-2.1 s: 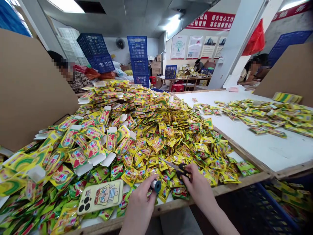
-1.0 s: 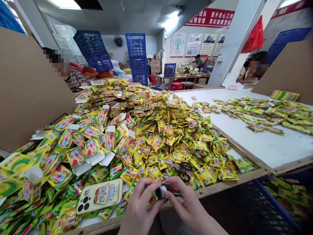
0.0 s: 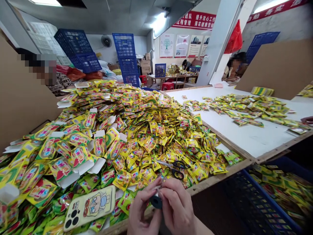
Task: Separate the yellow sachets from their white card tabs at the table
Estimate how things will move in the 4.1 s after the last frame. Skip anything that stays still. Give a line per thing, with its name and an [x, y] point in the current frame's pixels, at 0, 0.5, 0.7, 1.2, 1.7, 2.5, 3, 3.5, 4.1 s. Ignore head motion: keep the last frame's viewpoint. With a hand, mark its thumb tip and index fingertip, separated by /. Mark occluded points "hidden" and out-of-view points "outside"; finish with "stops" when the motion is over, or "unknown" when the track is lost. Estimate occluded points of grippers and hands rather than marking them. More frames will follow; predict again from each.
small roll of white tape on a dark spool: [156, 199] [160, 193] [161, 191] [168, 192] [164, 186] [167, 191] [171, 184] [173, 176] [170, 177]
left hand: [159, 204]/[157, 191] [156, 191]/[156, 178] [158, 192]/[156, 180] [163, 188]/[167, 180] [161, 179]/[164, 170] [164, 184]/[169, 179] [172, 194]/[167, 167] [171, 181]/[165, 159] [172, 184]/[160, 163]
right hand: [165, 195]/[158, 192] [169, 187]/[164, 187] [170, 197]/[164, 195] [176, 184]/[171, 186] [177, 203]/[172, 202] [184, 185]/[177, 185] [178, 165]/[177, 171] [176, 159]/[175, 165] [173, 159]/[173, 165]

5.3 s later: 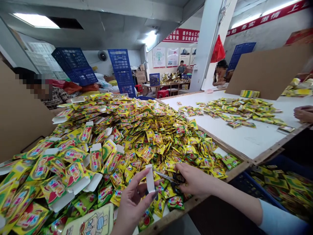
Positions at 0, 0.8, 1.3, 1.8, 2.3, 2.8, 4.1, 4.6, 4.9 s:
small roll of white tape on a dark spool: [151, 189] [142, 190] [139, 188] [141, 190] [145, 194] [146, 196] [149, 201] stops
black-handled scissors: [175, 180] [173, 188] [169, 191] [177, 186] [165, 194] [165, 194] [164, 200] stops
left hand: [154, 190]/[149, 171] [145, 191]/[141, 171] [142, 189]/[139, 171] [143, 191]/[140, 172] [149, 194]/[147, 174] [149, 196]/[147, 174] [153, 203]/[148, 175] [152, 201]/[148, 174] [152, 201]/[147, 173]
right hand: [183, 186]/[177, 177] [185, 185]/[177, 178] [181, 187]/[174, 185] [178, 197]/[182, 187] [169, 207]/[176, 195] [168, 208]/[175, 198] [166, 222]/[170, 205] [166, 212]/[176, 200] [166, 215]/[175, 199]

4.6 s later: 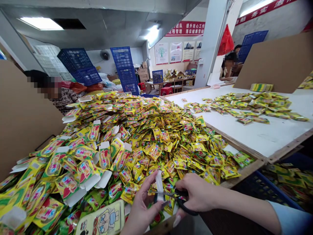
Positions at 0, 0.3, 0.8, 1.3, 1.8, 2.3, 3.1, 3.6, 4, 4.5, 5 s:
black-handled scissors: [175, 196] [175, 197] [176, 198] [176, 198] [179, 200] [180, 178] [184, 182] stops
cut strip of white tape: hidden hidden hidden hidden hidden [148, 171] [166, 146] [169, 168] [166, 175] [168, 185] [168, 184]
left hand: [164, 200]/[157, 173] [164, 200]/[157, 171] [164, 201]/[156, 172] [165, 203]/[161, 179] [165, 204]/[161, 179] [157, 194]/[149, 170] [159, 187]/[155, 169] [158, 178]/[155, 166] [168, 176]/[165, 174] [167, 179]/[154, 166] [169, 178]/[153, 163]
right hand: [179, 211]/[188, 199] [178, 214]/[187, 198] [179, 215]/[190, 201] [179, 214]/[184, 198] [181, 218]/[194, 202] [186, 180]/[181, 168] [169, 144]/[167, 148] [174, 155]/[168, 166] [175, 163]/[169, 164] [168, 173]/[166, 161] [167, 177]/[165, 164]

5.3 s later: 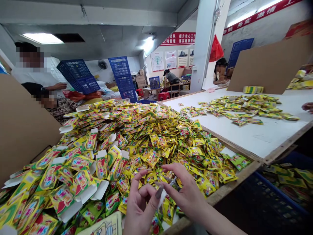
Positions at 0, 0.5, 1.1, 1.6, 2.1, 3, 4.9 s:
cut strip of white tape: [162, 196] [167, 198] [163, 192] [164, 189] [170, 222] [176, 231] [168, 219]
left hand: [161, 188]/[147, 172] [160, 189]/[146, 174] [160, 188]/[143, 176] [163, 185]/[144, 171] [153, 199]/[175, 216] [170, 224]/[160, 190] unknown
right hand: [163, 181]/[162, 169] [160, 179]/[158, 174] [159, 178]/[156, 176] [161, 184]/[159, 174] [170, 229]/[166, 180] outside/[164, 195] [166, 218]/[164, 188]

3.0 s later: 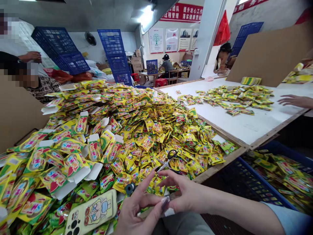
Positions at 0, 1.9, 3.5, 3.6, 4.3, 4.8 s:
small roll of white tape on a dark spool: [130, 189] [130, 189] [130, 189] [130, 189] [131, 188] [138, 193]
cut strip of white tape: [167, 206] [161, 196] [160, 199] [162, 202] [162, 192] [149, 201]
right hand: [166, 216]/[158, 176] [159, 195]/[158, 169] [156, 196]/[157, 174] [164, 196]/[156, 178] [167, 190]/[155, 182] [150, 201]/[142, 187]

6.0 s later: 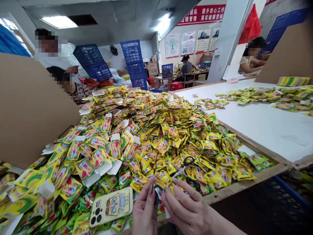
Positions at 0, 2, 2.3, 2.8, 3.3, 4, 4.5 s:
small roll of white tape on a dark spool: [158, 193] [153, 172] [164, 191] [156, 172] [186, 191] [186, 177] [165, 187]
left hand: [152, 189]/[153, 180] [152, 175]/[159, 168] [160, 192]/[165, 178] [156, 173]/[157, 167] [188, 195]/[170, 169] [187, 182]/[188, 172] [169, 187]/[165, 169]

